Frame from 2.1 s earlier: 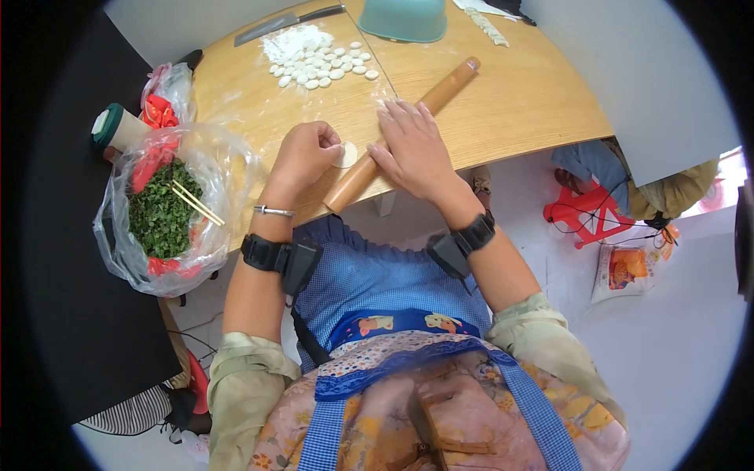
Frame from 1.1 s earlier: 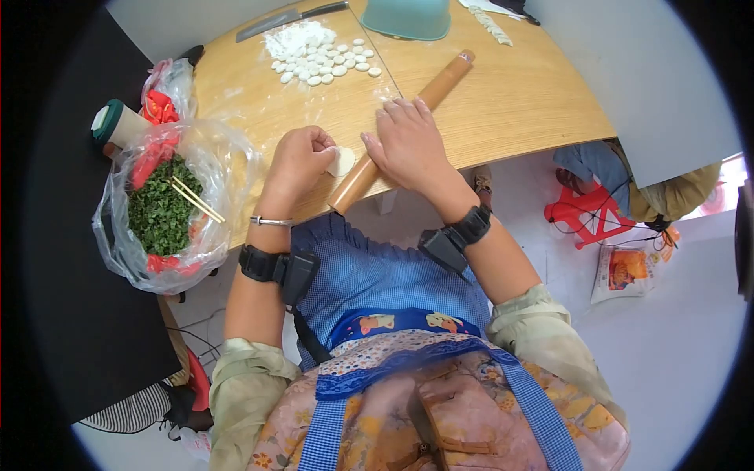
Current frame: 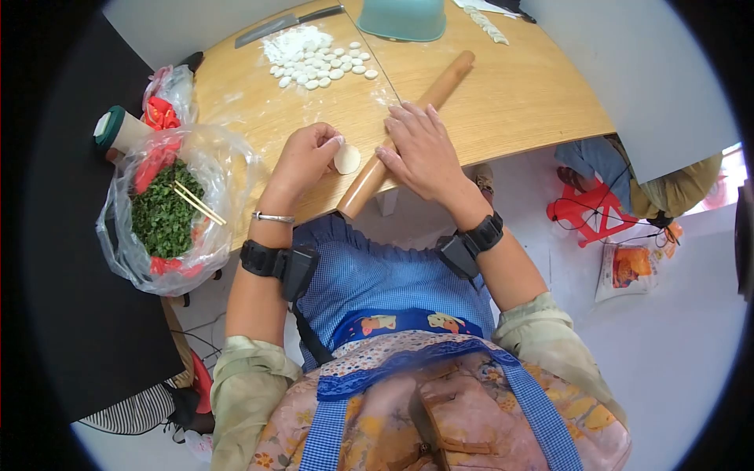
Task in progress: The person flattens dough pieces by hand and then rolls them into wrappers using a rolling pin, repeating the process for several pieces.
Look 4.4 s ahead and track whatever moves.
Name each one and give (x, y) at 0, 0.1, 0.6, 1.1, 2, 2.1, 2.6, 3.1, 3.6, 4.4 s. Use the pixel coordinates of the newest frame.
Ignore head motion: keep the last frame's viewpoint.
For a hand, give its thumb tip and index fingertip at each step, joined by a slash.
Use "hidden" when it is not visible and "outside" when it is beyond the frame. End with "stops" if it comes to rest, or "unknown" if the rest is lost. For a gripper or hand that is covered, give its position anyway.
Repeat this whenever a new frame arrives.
wooden rolling pin: (408, 133) (402, 130) (394, 124) (404, 128) (405, 127) (404, 126) (390, 120) (406, 128) (411, 127) (398, 122)
round white dough wrapper: (346, 159) (346, 158) (342, 159) (340, 157) (347, 149) (340, 155) (326, 163) (335, 164) (347, 157) (335, 165)
left hand: (342, 138)/(341, 145) (340, 136)/(341, 144) (340, 145)/(338, 145) (333, 145)/(331, 146) (341, 144)/(338, 135) (338, 148)/(335, 137) (325, 153)/(321, 152) (324, 160)/(318, 156) (339, 152)/(336, 145) (330, 154)/(327, 154)
right hand: (378, 149)/(390, 117) (365, 141)/(379, 112) (356, 129)/(368, 102) (373, 138)/(389, 110) (379, 140)/(391, 109) (378, 140)/(391, 110) (343, 120)/(359, 108) (381, 141)/(388, 117) (387, 140)/(394, 118) (336, 141)/(346, 113)

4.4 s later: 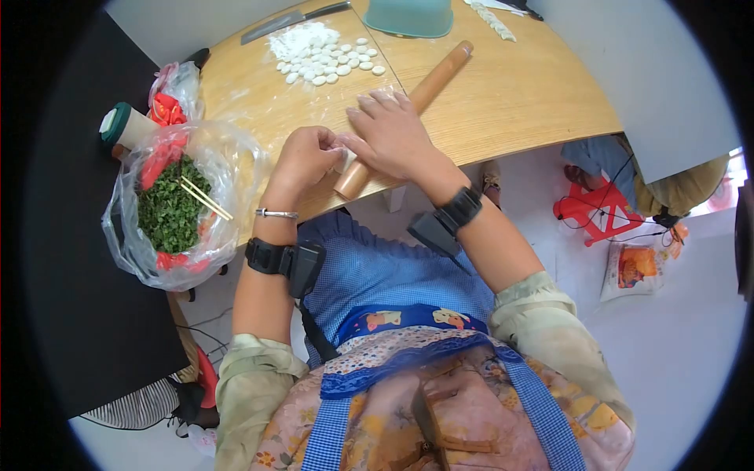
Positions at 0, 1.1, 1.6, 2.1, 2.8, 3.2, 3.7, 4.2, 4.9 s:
wooden rolling pin: (405, 118) (424, 124) (433, 124) (422, 112) (442, 126) (441, 127) (425, 111) (446, 130) (428, 113)
round white dough wrapper: (343, 160) (349, 163) (355, 155) (346, 146) (350, 160) (356, 156) (340, 149) (362, 146) (336, 145)
left hand: (338, 150)/(334, 150) (345, 154)/(338, 156) (350, 147)/(346, 147) (347, 137)/(341, 144) (349, 151)/(345, 143) (345, 147)/(340, 151) (342, 143)/(336, 148) (355, 137)/(352, 138) (337, 122)/(340, 134)
right hand: (343, 136)/(353, 109) (380, 143)/(388, 110) (386, 135)/(398, 110) (358, 111)/(366, 90) (397, 141)/(406, 122) (394, 140)/(404, 124) (360, 111)/(371, 91) (406, 147)/(410, 120) (360, 109)/(376, 100)

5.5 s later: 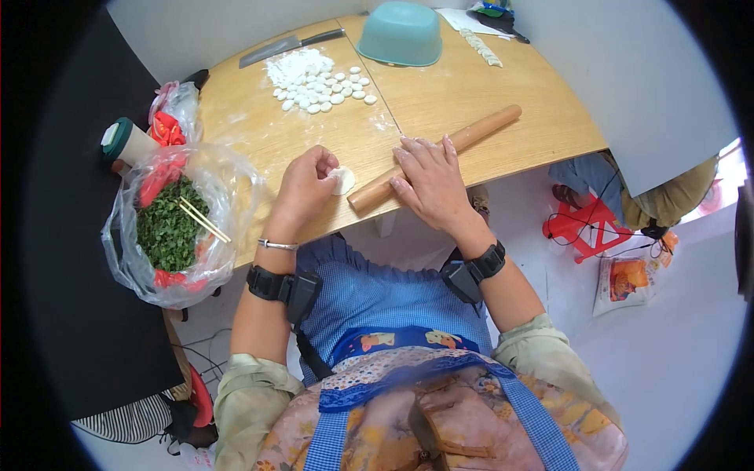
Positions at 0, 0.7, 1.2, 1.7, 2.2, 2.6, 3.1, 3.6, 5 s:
wooden rolling pin: (436, 158) (425, 147) (434, 156) (438, 157) (437, 158) (421, 144) (436, 160) stops
left hand: (336, 175)/(333, 168) (332, 157)/(337, 155) (337, 172)/(334, 166) (335, 168)/(341, 160) (339, 173)/(342, 166) (344, 145)/(341, 159) (338, 167)/(338, 167) (344, 166)/(347, 165) (343, 172)/(341, 171)
right hand: (392, 179)/(400, 150) (368, 151)/(379, 133) (388, 174)/(393, 140) (393, 175)/(397, 146) (393, 174)/(396, 152) (362, 139)/(371, 121) (390, 183)/(395, 144) (393, 184)/(395, 148) (398, 191)/(402, 155)

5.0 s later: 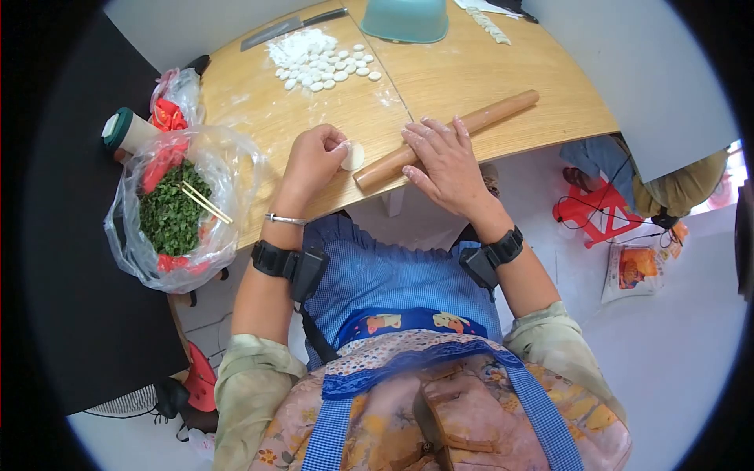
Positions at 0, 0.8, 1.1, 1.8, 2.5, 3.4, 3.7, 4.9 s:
wooden rolling pin: (448, 139) (424, 138) (425, 141) (421, 141) (413, 130) (423, 140) (415, 133) (410, 127)
round white dough wrapper: (351, 155) (353, 155) (343, 151) (343, 151) (336, 151) (344, 151) (339, 155) (337, 151)
left hand: (347, 149)/(345, 148) (346, 146)/(342, 146) (336, 144)/(331, 143) (338, 146)/(333, 141) (334, 135)/(327, 143) (338, 146)/(333, 148) (330, 144)/(323, 151) (332, 143)/(327, 153)
right hand: (404, 167)/(407, 131) (373, 159)/(382, 116) (377, 167)/(386, 125) (372, 162)/(383, 118) (348, 134)/(365, 103) (374, 164)/(384, 121) (353, 147)/(372, 114) (343, 136)/(361, 106)

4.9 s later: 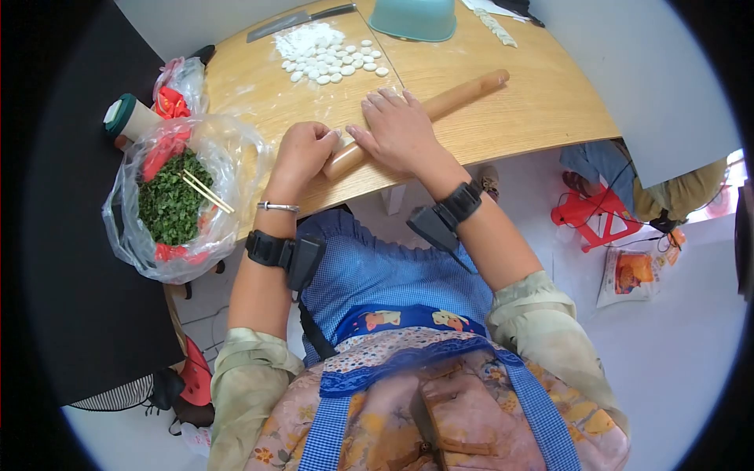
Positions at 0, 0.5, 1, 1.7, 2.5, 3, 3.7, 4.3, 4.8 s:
wooden rolling pin: (417, 122) (427, 138) (429, 137) (422, 133) (428, 131) (433, 125) (439, 125) (439, 134) (439, 133)
round white dough wrapper: (342, 144) (350, 149) (349, 153) (347, 153) (249, 70) (245, 92) stops
left hand: (338, 136)/(332, 145) (345, 138)/(340, 135) (344, 144)/(340, 142) (341, 143)/(335, 145) (253, 57)/(252, 55) (246, 62)/(246, 62) (296, 42)/(293, 44) (345, 130)/(349, 127) (340, 160)/(354, 126)
right hand: (349, 129)/(368, 99) (381, 163)/(393, 121) (381, 161)/(392, 121) (374, 155)/(385, 114) (394, 165)/(400, 135) (392, 167)/(401, 135) (391, 166)/(402, 136) stops

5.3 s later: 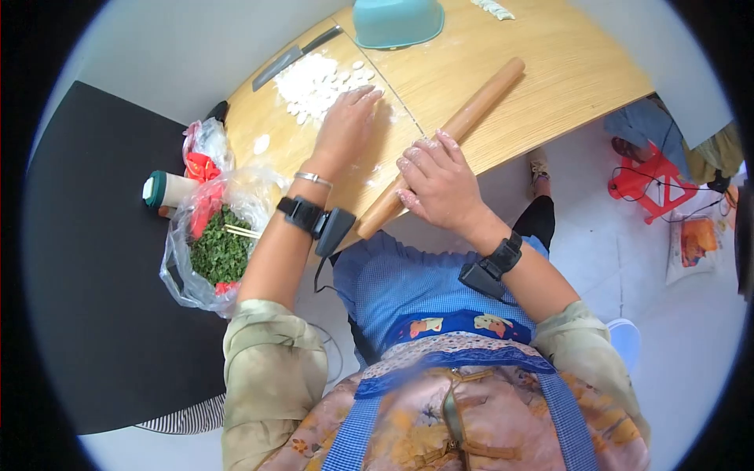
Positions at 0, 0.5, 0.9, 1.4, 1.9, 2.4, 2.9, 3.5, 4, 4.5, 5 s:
wooden rolling pin: (443, 147) (444, 146) (440, 148) (441, 150) (441, 148) (440, 150) (438, 153) (414, 157) (410, 171) (415, 163) (421, 174)
small white dough disc: (377, 94) (373, 137) (366, 167) (366, 167) (366, 167) (364, 166) (373, 186) (351, 174) (354, 191) stops
left hand: (373, 114)/(380, 96) (375, 134)/(372, 131) (373, 135)/(371, 122) (383, 127)/(380, 117) (381, 121)/(377, 112) (361, 159)/(361, 156) (377, 183)/(374, 177) (363, 170)/(362, 175) (364, 183)/(363, 178) (363, 166)/(365, 176) (367, 181)/(362, 180)
right hand: (399, 190)/(404, 163) (399, 191)/(405, 163) (398, 189)/(404, 163) (398, 188)/(404, 164) (400, 187)/(405, 165) (401, 188)/(407, 167) (402, 187)/(406, 167) (369, 161)/(373, 152) (382, 188)/(387, 170) (379, 160)/(380, 152) (392, 191)/(394, 155)

